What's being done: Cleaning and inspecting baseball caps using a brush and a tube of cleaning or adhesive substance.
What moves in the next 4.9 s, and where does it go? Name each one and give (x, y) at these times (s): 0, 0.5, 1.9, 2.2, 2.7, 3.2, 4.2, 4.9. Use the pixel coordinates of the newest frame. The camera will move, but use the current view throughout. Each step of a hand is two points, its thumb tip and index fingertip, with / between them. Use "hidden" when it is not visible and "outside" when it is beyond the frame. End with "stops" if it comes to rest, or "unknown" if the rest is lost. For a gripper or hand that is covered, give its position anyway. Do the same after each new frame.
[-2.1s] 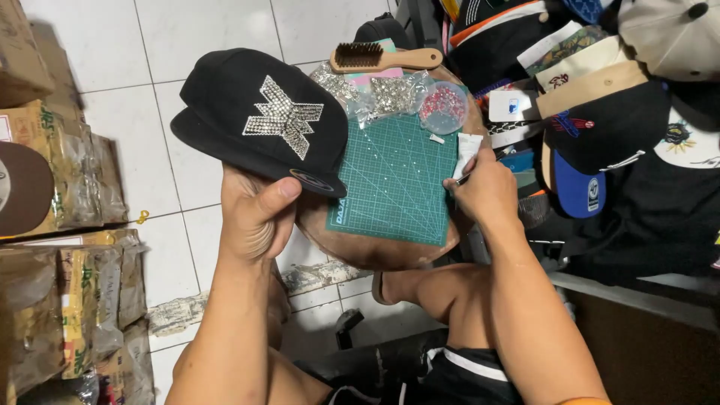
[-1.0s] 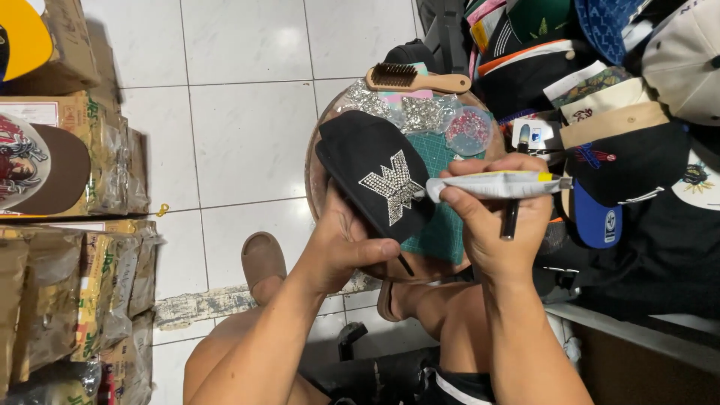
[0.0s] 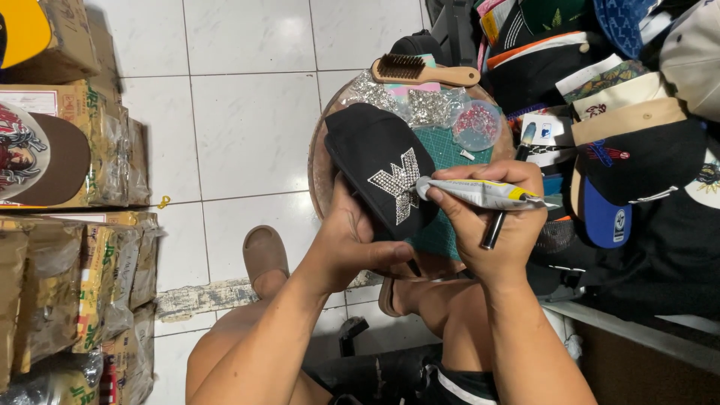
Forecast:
black cap with rhinestone logo: (380, 170) (381, 170) (386, 174) (386, 175) (388, 175) (218, 96) (225, 91) (252, 90)
white glue tube: (481, 194) (483, 196) (486, 196) (524, 177) (548, 154) (622, 166) (416, 220) (416, 220)
black rhinestone picker pen: (498, 218) (501, 217) (502, 217) (539, 201) (558, 181) (529, 179) (488, 178) (481, 180)
left hand: (418, 257)/(380, 160) (416, 255)/(380, 161) (417, 252)/(384, 160) (407, 247)/(378, 163) (408, 250)/(379, 158) (317, 164)/(214, 110) (305, 158)/(217, 98) (323, 166)/(243, 99)
right hand: (426, 186)/(481, 175) (426, 187)/(480, 178) (429, 189)/(480, 178) (466, 166)/(524, 157) (513, 146)/(537, 146) (621, 184)/(613, 143) (463, 179)/(465, 178) (452, 178)/(450, 172)

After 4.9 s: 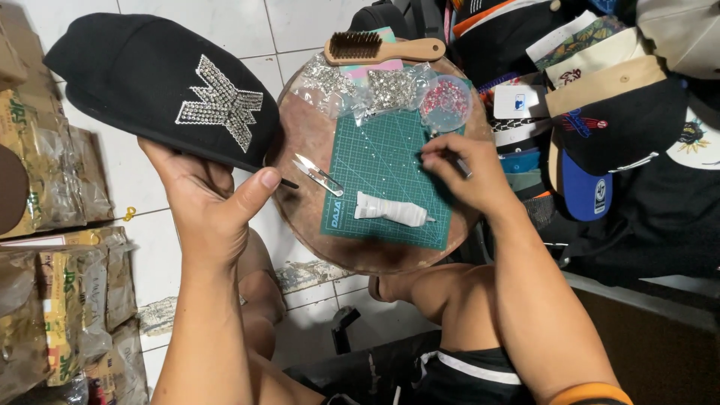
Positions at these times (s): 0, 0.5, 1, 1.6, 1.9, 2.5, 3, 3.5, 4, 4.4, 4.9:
black rhinestone picker pen: (454, 159) (431, 163) (404, 155) (410, 154) (394, 152) (432, 147) (425, 163) (453, 161) (433, 160) stops
left hand: (269, 170)/(163, 101) (269, 168)/(166, 99) (265, 168)/(159, 97) (271, 171)/(165, 98) (268, 166)/(160, 95) (268, 169)/(159, 97) (275, 173)/(171, 99) (280, 173)/(170, 96) stops
right hand: (425, 160)/(422, 153) (423, 159)/(421, 156) (391, 158)/(388, 151) (398, 151)/(395, 147) (388, 148)/(386, 150) (430, 139)/(423, 137) (413, 164)/(414, 161) (437, 165)/(418, 163) (415, 162)/(417, 164) (415, 163)/(415, 164) (419, 161)/(421, 160)

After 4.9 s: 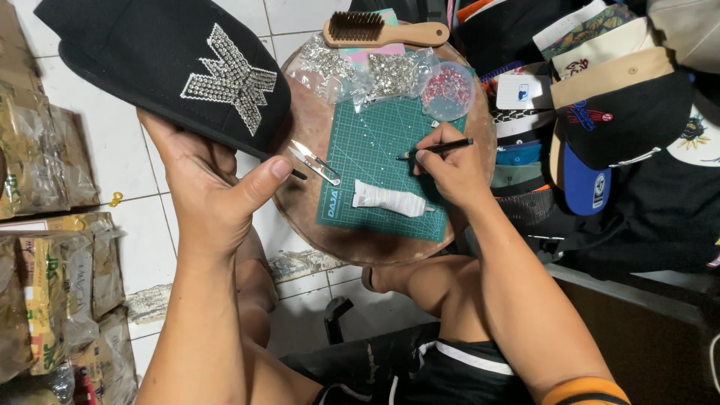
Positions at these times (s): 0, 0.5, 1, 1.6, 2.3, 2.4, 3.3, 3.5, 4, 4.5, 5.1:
black cap with rhinestone logo: (171, 66) (261, 104) (342, 159) (355, 159) (357, 158) (357, 158) (359, 160) (360, 159) (359, 159) (361, 160) (350, 132)
black rhinestone picker pen: (439, 149) (482, 139) (479, 163) (450, 192) (443, 200) (443, 201) (443, 200) (455, 194) (445, 196) (448, 196) (481, 156)
left hand: (281, 159)/(164, 73) (296, 180)/(243, 86) (363, 214)/(329, 121) (394, 236)/(349, 125) (395, 238)/(349, 126) (394, 237)/(349, 127) (395, 238)/(349, 126) (397, 238)/(350, 124) (397, 241)/(351, 126) (395, 243)/(350, 125) (376, 233)/(344, 131)
right hand: (419, 152)/(421, 151) (468, 140)/(466, 136) (459, 167)/(456, 156) (415, 186)/(423, 183) (412, 189)/(417, 191) (408, 190)/(412, 191) (410, 190)/(414, 191) (423, 185)/(427, 186) (413, 188)/(419, 187) (416, 187)/(422, 187) (428, 143)/(465, 112)

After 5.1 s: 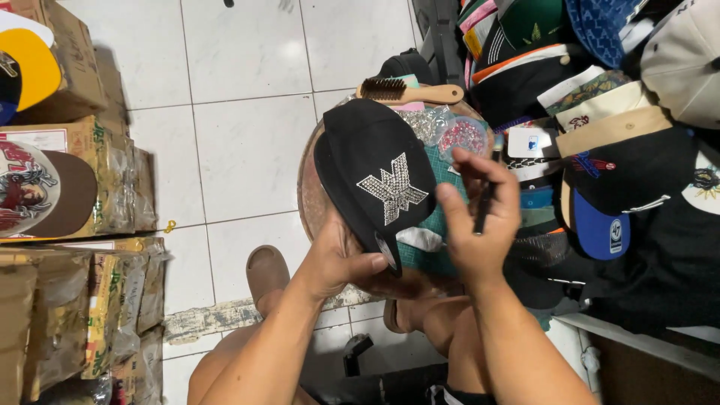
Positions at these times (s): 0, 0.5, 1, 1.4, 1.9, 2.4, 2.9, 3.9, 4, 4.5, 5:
black cap with rhinestone logo: (375, 174) (379, 179) (352, 167) (303, 125) (271, 124) (266, 117) (268, 121) (278, 119) (275, 114) (271, 113) (269, 116)
black rhinestone picker pen: (486, 197) (451, 191) (537, 183) (608, 176) (468, 175) (459, 167) (512, 145) (527, 140) (527, 139) (522, 137) (521, 137)
left hand: (394, 261)/(369, 173) (394, 261)/(372, 175) (362, 244)/(345, 162) (340, 216)/(309, 149) (267, 186)/(264, 129) (297, 191)/(287, 130) (314, 184)/(296, 134) (308, 179)/(290, 130) (306, 177)/(287, 133) (308, 173)/(283, 126) (315, 171)/(293, 130)
right hand: (439, 185)/(471, 160) (385, 201)/(439, 156) (612, 156)/(632, 160) (590, 158)/(599, 157) (449, 205)/(451, 182) (446, 211)/(445, 187) (483, 156)/(486, 156) (492, 152)/(495, 156) (491, 153)/(493, 155) (485, 151)/(488, 155) (483, 150)/(487, 154)

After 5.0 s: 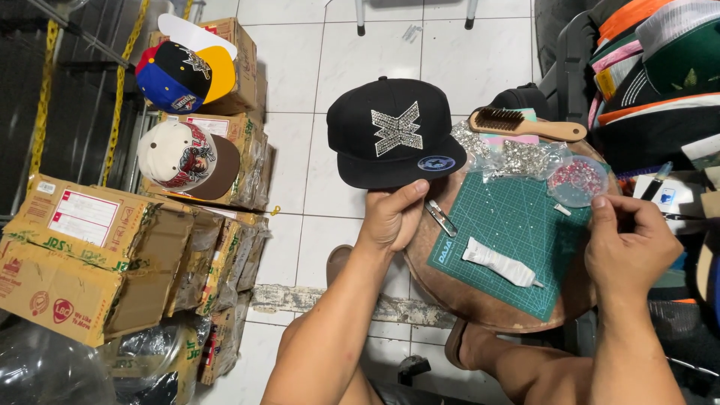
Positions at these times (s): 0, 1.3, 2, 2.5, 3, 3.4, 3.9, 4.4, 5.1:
black cap with rhinestone logo: (395, 132) (408, 151) (442, 205) (442, 246) (438, 251) (425, 185) (398, 176) (428, 197) (470, 180)
white glue tube: (499, 262) (492, 269) (622, 228) (547, 221) (531, 216) (629, 217) (639, 235) (662, 253) (680, 244)
black rhinestone picker pen: (652, 188) (519, 241) stops
left hand: (424, 184)/(411, 146) (403, 224)/(397, 153) (424, 225)/(444, 190) (432, 246)/(464, 225) (434, 248)/(464, 230) (396, 218)/(393, 142) (420, 230)/(419, 197) (454, 253)/(440, 216) (481, 238)/(461, 208)
right hand: (602, 195)/(605, 200) (490, 287)/(507, 269) (608, 232)/(603, 216) (506, 224)/(520, 217) (486, 223)/(499, 214) (616, 219)/(597, 212) (613, 216)/(605, 215) (620, 221)/(604, 219) (629, 215)/(609, 216)

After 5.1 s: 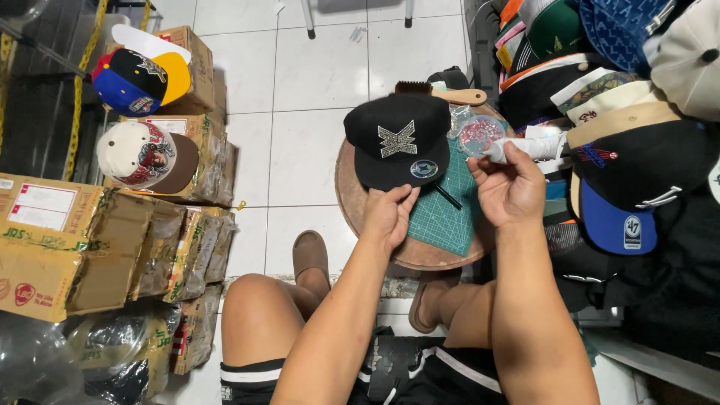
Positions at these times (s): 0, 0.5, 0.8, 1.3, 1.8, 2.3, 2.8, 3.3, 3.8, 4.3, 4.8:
black cap with rhinestone logo: (396, 138) (400, 144) (400, 144) (400, 144) (400, 144) (400, 144) (400, 144) (400, 144) (399, 141) (403, 120) (404, 94)
white glue tube: (526, 149) (527, 146) (503, 151) (492, 158) (491, 162) (501, 153) (495, 146) (492, 141) (484, 137) (479, 128) (485, 115)
left hand: (410, 187)/(395, 166) (406, 198)/(364, 191) (434, 200)/(412, 176) (446, 192)/(445, 191) (443, 200)/(445, 204) (338, 203)/(343, 212) (317, 201)/(318, 200) (358, 207)/(371, 222) (370, 183)/(367, 199) (351, 141)/(363, 163) (339, 119)/(369, 98)
right hand: (510, 145)/(497, 148) (506, 145)/(495, 147) (474, 163)/(478, 157) (454, 177)/(463, 166) (462, 178)/(470, 172) (478, 156)/(483, 159) (471, 147)/(472, 156) (470, 141)/(469, 151) (464, 138)/(462, 146) (460, 130)/(455, 137) (470, 117)/(466, 119)

